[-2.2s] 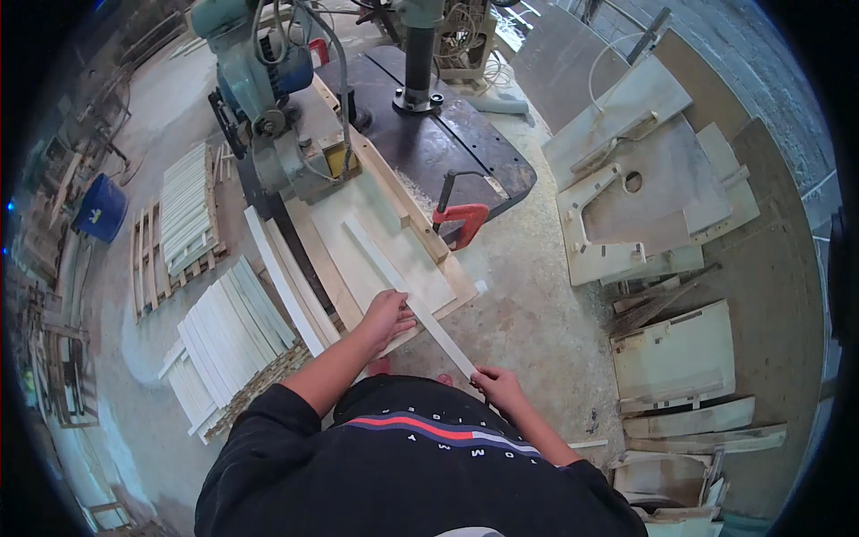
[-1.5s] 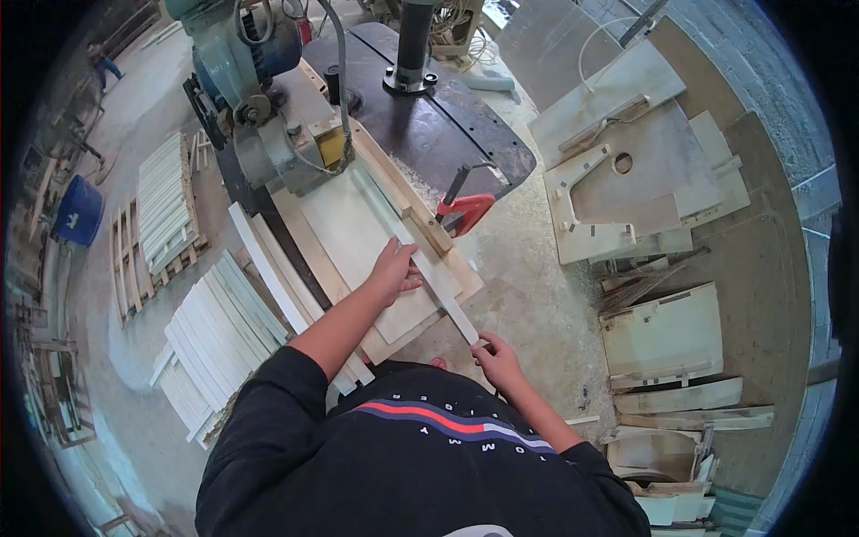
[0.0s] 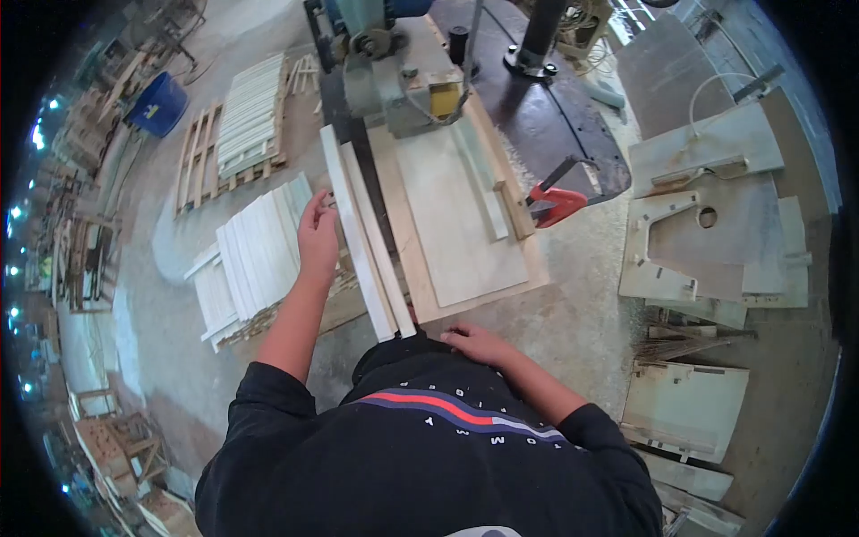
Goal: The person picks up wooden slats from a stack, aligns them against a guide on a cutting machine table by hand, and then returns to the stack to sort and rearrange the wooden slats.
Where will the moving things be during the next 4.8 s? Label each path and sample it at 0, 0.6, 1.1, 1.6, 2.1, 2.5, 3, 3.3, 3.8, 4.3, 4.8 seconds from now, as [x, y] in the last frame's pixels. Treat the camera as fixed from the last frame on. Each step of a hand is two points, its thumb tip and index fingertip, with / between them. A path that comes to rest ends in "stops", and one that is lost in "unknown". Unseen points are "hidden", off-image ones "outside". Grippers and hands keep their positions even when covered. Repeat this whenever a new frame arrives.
pale wooden slat: [377, 242] [373, 248] [379, 244] [382, 231] [440, 231] [459, 269] [477, 265] [494, 248] [503, 220] [494, 202] [481, 184]
left hand: [330, 211]/[327, 192] [360, 278]/[371, 281] [365, 266]/[381, 273] [366, 265]/[380, 272] [338, 236]/[336, 238] [405, 237]/[391, 219] [465, 251]/[455, 267] [491, 236]/[485, 247] [500, 208]/[497, 216] [496, 183]/[488, 191] [475, 172]/[468, 168]
right hand: [441, 337]/[444, 334] [404, 330]/[397, 336] [416, 326]/[414, 335] [439, 303]/[435, 310] [496, 327]/[483, 330] [517, 346]/[507, 351] [524, 350]/[522, 347] [513, 348]/[518, 341] [516, 321]/[527, 309] [506, 298]/[521, 281] [475, 310]/[495, 284]

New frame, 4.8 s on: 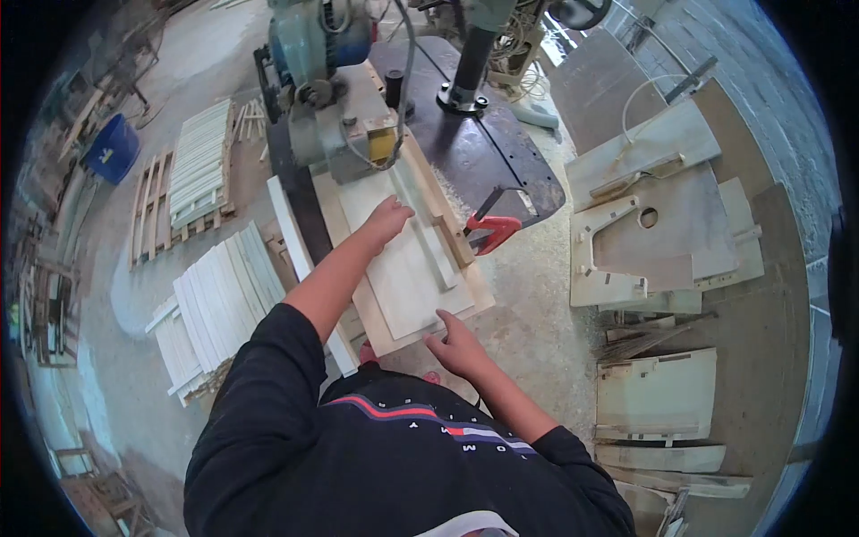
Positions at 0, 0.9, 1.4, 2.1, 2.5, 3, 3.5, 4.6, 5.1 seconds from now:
pale wooden slat: [419, 222] [405, 196] [405, 196] [405, 196] hidden hidden hidden hidden hidden
pale wooden slat: [303, 268] [306, 285] [287, 275] [377, 296] [414, 309] [427, 271] [433, 244] [433, 223] [419, 202]
left hand: [413, 210]/[408, 206] [322, 293]/[296, 281] [309, 298]/[297, 292] [407, 334]/[386, 322] [436, 350]/[421, 340] [428, 283]/[420, 272] [433, 245]/[414, 234] [425, 204]/[413, 202] [310, 254]/[282, 230]
right hand: [427, 337]/[443, 312] [385, 372]/[388, 365] [406, 374]/[406, 362] [423, 385]/[426, 364] [449, 391]/[449, 377] [456, 352]/[466, 337] [451, 327]/[465, 311] [436, 317]/[451, 289] [473, 321]/[478, 311]

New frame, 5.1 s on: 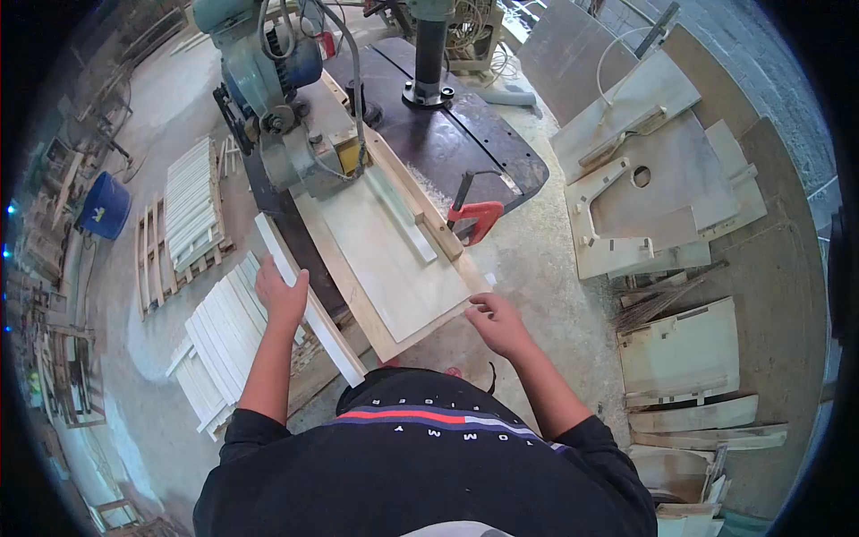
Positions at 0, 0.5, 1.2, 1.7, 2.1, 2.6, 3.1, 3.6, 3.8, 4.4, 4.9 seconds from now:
pale wooden slat: [306, 298] [307, 300] [289, 298] [379, 290] [421, 277] [415, 268] [411, 252] [422, 273] [443, 260] [420, 260] [419, 276]
left hand: [301, 274]/[270, 256] [306, 291]/[278, 272] [325, 293]/[300, 284] [395, 307]/[396, 302] [415, 295]/[418, 304] [400, 270]/[405, 276] [399, 252]/[416, 256] [429, 283]/[433, 283] [440, 278]/[442, 271] [441, 275]/[428, 253] [429, 289]/[414, 286]
right hand: [468, 313]/[473, 302] [433, 341]/[436, 332] [394, 340]/[400, 298] [453, 353]/[454, 340] [463, 346]/[468, 337] [451, 337]/[462, 327] [463, 333]/[474, 321] [473, 359]/[485, 340] [475, 360]/[480, 342] [469, 353]/[464, 338] [458, 357]/[463, 328]

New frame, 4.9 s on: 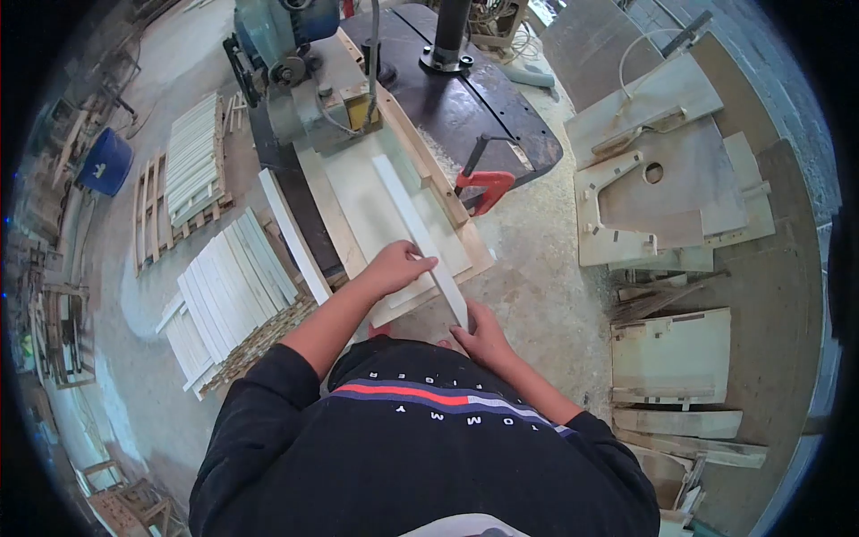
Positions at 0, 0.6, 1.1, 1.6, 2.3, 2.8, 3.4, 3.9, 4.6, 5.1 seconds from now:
pale wooden slat: [421, 239] [424, 209] [415, 188] [408, 169] [500, 179] [500, 179] [500, 179] [500, 179] hidden hidden
left hand: [430, 254]/[415, 251] [433, 255]/[412, 215] [426, 214]/[406, 189] [404, 191]/[393, 170] [292, 248]/[274, 235] [293, 263]/[277, 250] [277, 229]/[281, 217] outside [463, 533]/outside unknown
right hand: [453, 329]/[462, 299] [452, 289]/[462, 264] [444, 273]/[453, 258] [432, 254]/[440, 231] [599, 394]/[600, 399] [567, 490]/[561, 483] outside unknown

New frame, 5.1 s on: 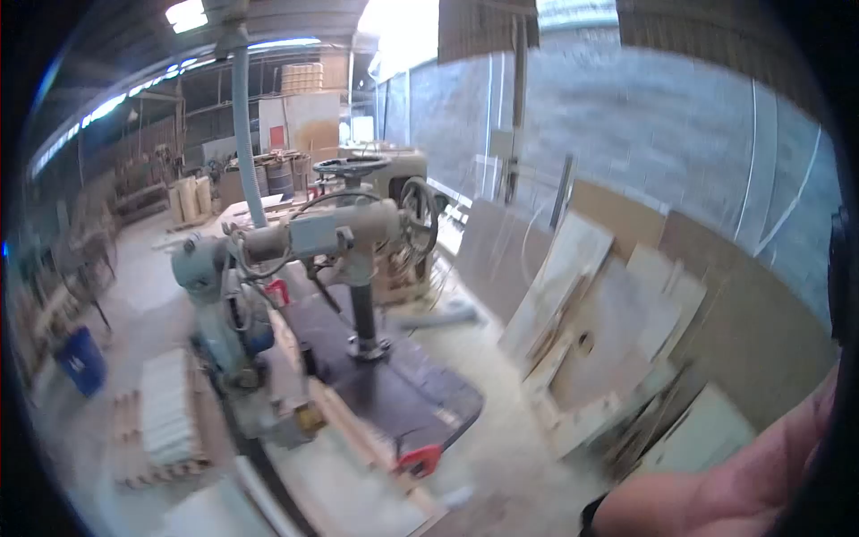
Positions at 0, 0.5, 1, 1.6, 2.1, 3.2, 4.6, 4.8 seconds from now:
pale wooden slat: [268, 499] [268, 499] [268, 499] [268, 499] [268, 499] [289, 528] [375, 525] [374, 517]

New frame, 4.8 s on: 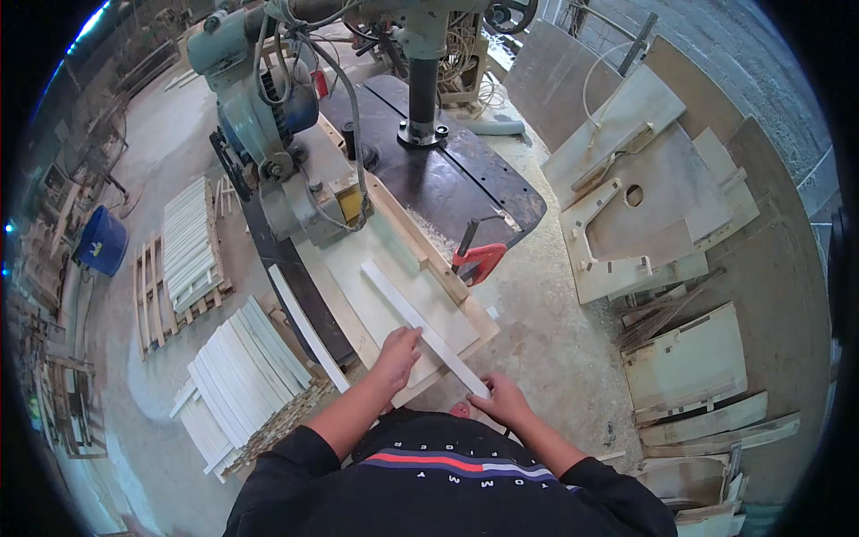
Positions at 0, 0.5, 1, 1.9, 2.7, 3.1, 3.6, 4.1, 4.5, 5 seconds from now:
pale wooden slat: [425, 330] [429, 295] [426, 283] [404, 261] [369, 260] [369, 260] [369, 260] [369, 260] hidden hidden
pale wooden slat: [307, 332] [307, 332] [307, 332] [307, 332] [305, 358] [293, 360] [403, 350] [424, 355] [428, 337] [432, 318]
left hand: [417, 329]/[415, 329] [418, 285]/[424, 287] [421, 283]/[415, 274] [338, 295]/[331, 284] [343, 384]/[352, 377] [397, 385]/[391, 379] [420, 389]/[419, 386] [423, 346]/[411, 338] [424, 321]/[408, 314] [429, 306]/[411, 296]
right hand: [469, 400]/[479, 390] [467, 367]/[483, 359] [467, 351]/[475, 341] [436, 338]/[440, 309] [415, 394]/[416, 378] [407, 404]/[406, 374] [479, 413]/[482, 396] [478, 415]/[481, 397] [477, 407]/[482, 390] [478, 395]/[488, 379]

